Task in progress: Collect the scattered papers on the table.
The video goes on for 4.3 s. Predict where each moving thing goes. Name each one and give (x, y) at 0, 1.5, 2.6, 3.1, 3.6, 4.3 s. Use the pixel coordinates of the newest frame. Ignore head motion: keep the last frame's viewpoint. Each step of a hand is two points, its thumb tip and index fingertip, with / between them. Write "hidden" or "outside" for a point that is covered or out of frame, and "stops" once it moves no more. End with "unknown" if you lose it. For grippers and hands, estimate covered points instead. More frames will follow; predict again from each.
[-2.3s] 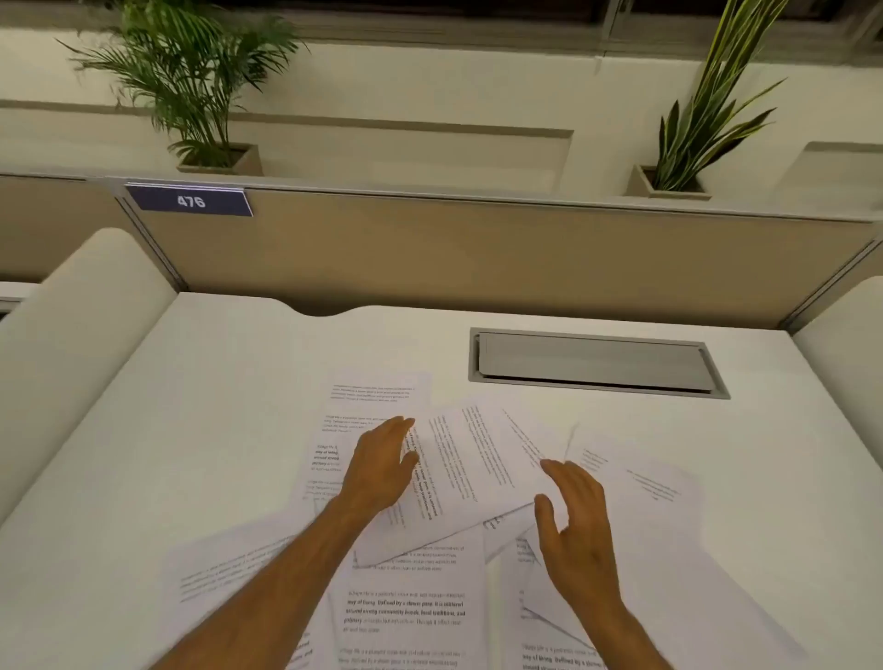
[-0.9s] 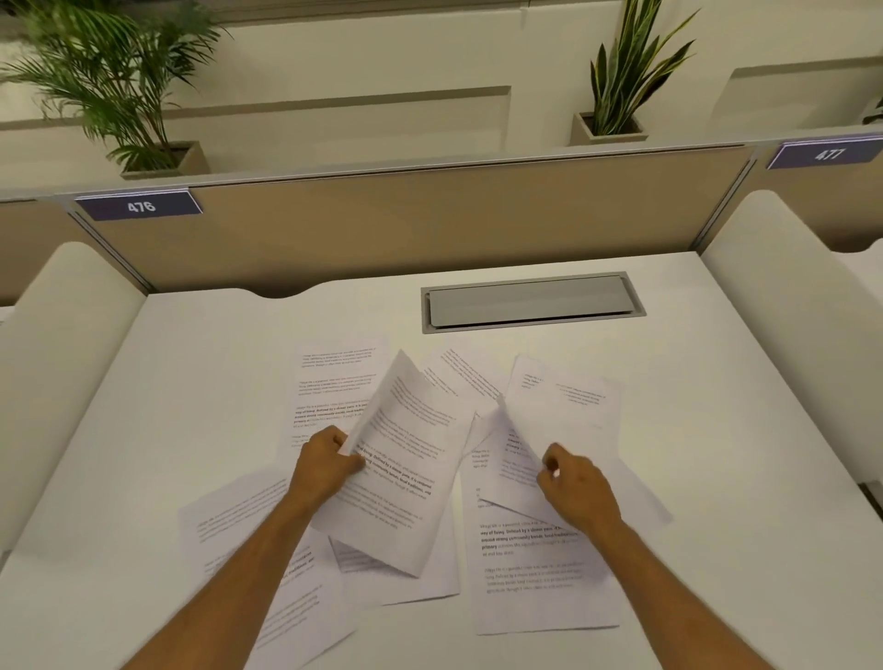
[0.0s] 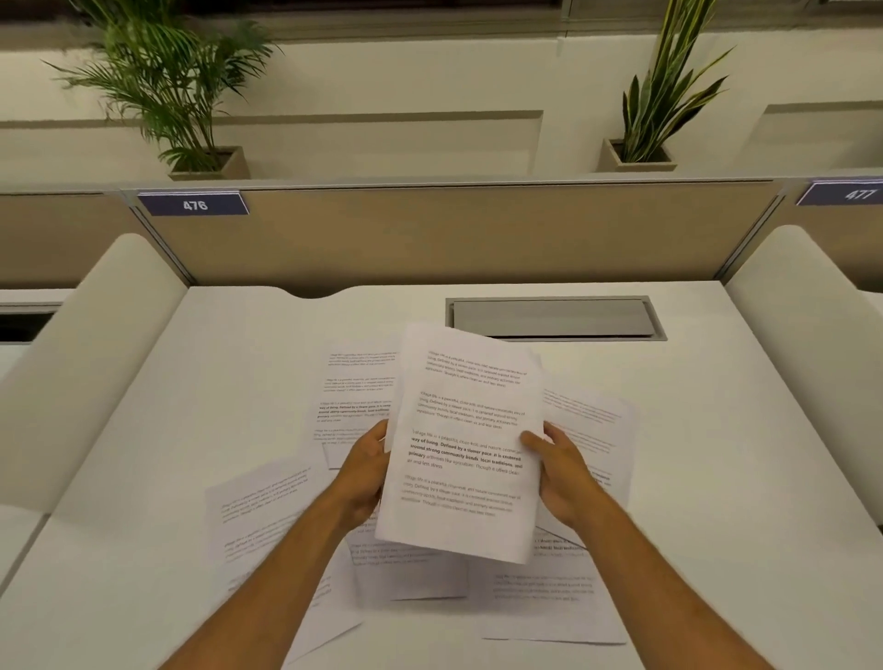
printed paper stack: (462, 442) (434, 435) (403, 395) (426, 392) (404, 394) (449, 433)
printed paper sheet: (272, 546) (311, 455) hidden hidden hidden hidden
printed paper sheet: (356, 403) hidden (349, 401) (356, 410) (322, 386) hidden
left hand: (425, 444)/(424, 425) (241, 442)/(244, 426) (333, 415)/(307, 401) (318, 420)/(311, 414) (327, 403)/(332, 389) (402, 449)/(411, 413)
right hand: (518, 441)/(518, 427) (471, 426)/(474, 405) (444, 392)/(448, 372) (465, 387)/(471, 371) (449, 383)/(451, 373) (498, 415)/(508, 384)

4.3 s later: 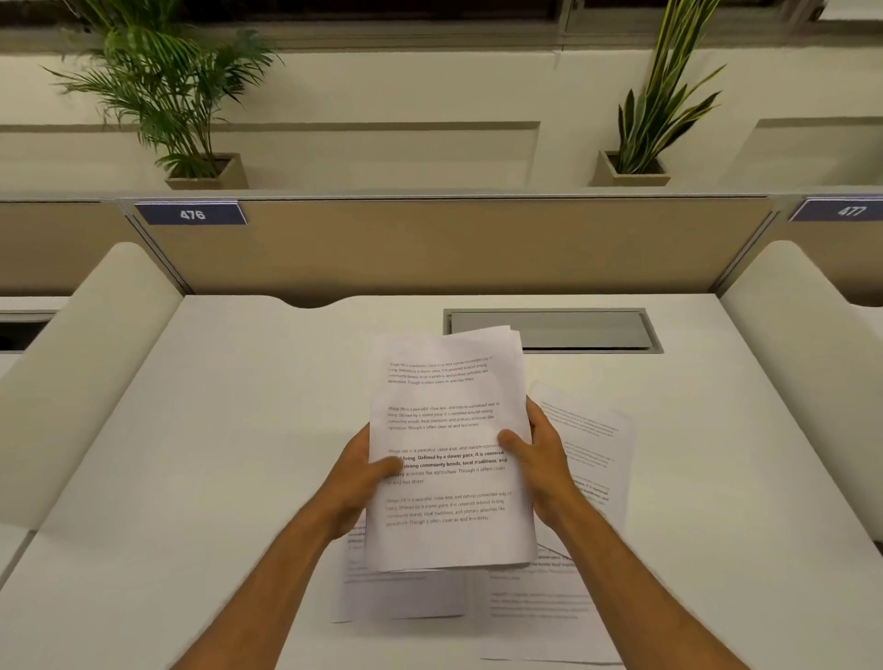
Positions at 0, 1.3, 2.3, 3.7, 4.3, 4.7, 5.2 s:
printed paper stack: (448, 449) (412, 417) (400, 424) (501, 445) (560, 443) (560, 431) (554, 425)
printed paper sheet: (586, 459) (542, 496) (604, 481) hidden hidden hidden hidden
printed paper sheet: (541, 605) (541, 605) (587, 577) hidden hidden hidden hidden
printed paper sheet: (403, 591) (403, 591) (403, 591) (386, 522) (393, 516) (429, 440) (440, 447)
left hand: (401, 466)/(410, 428) (363, 441)/(369, 403) (356, 436)/(364, 402) (372, 530)/(333, 508) (354, 508)/(351, 500) (408, 432)/(407, 422) (416, 423)/(412, 401)
right hand: (498, 431)/(508, 400) (582, 514)/(582, 511) (665, 494)/(655, 473) (545, 463)/(545, 443) (601, 456)/(600, 438) (599, 444)/(599, 427) (591, 432)/(591, 419)

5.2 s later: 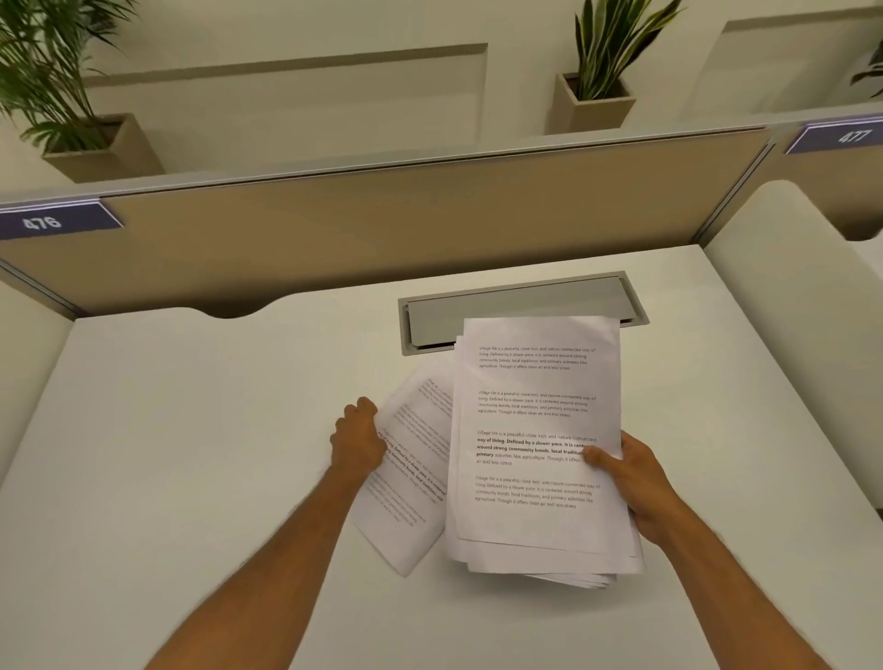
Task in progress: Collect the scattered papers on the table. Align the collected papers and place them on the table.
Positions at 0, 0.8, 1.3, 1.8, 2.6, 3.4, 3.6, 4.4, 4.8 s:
printed paper stack: (538, 445) (541, 454) (421, 509) (428, 521) (387, 483) (410, 514) (427, 529) (416, 565) (404, 497)
printed paper sheet: (411, 470) (348, 420) hidden hidden hidden hidden hidden hidden hidden
left hand: (380, 447)/(372, 420) (280, 431)/(278, 406) (354, 535)/(348, 501) (349, 546)/(345, 519) (328, 534)/(338, 512) (281, 522)/(289, 519) (315, 550)/(328, 541) (367, 527)/(356, 499) (314, 480)/(304, 441)
right hand: (583, 452)/(581, 433) (585, 475)/(586, 448) (519, 490)/(484, 505) (505, 541)/(489, 523) (503, 537)/(540, 492) (536, 505)/(520, 492) (539, 538)/(522, 518) (447, 523)/(430, 477) (469, 484)/(455, 479)

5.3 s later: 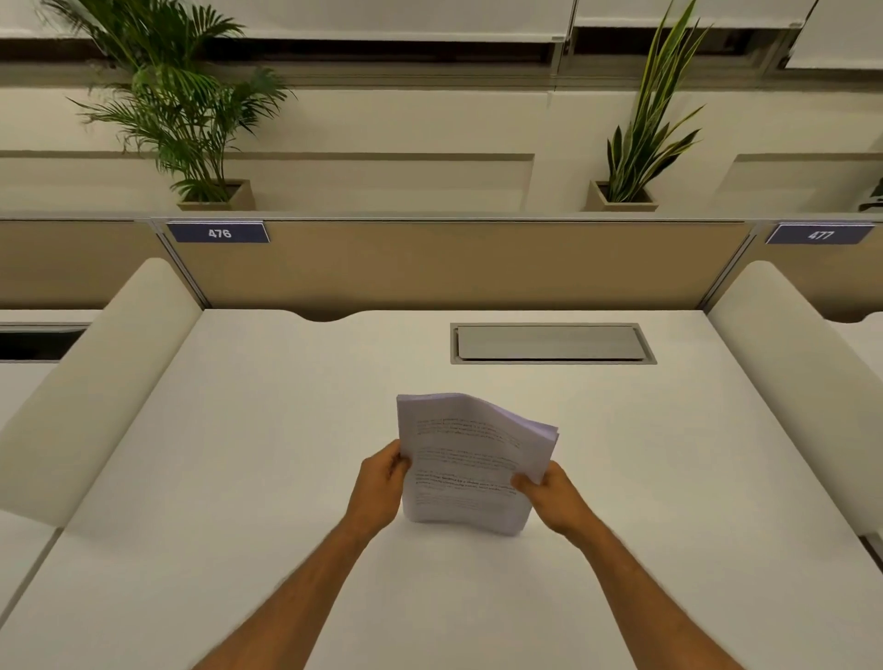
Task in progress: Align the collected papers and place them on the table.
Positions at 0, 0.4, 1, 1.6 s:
printed paper stack: (470, 463) (462, 455) (422, 386) (398, 362)
left hand: (403, 457)/(425, 447) (395, 446)/(410, 445) (360, 368)/(367, 361) (354, 347)/(360, 346)
right hand: (518, 476)/(503, 462) (515, 470)/(497, 457) (478, 380)/(465, 364) (442, 361)/(439, 351)

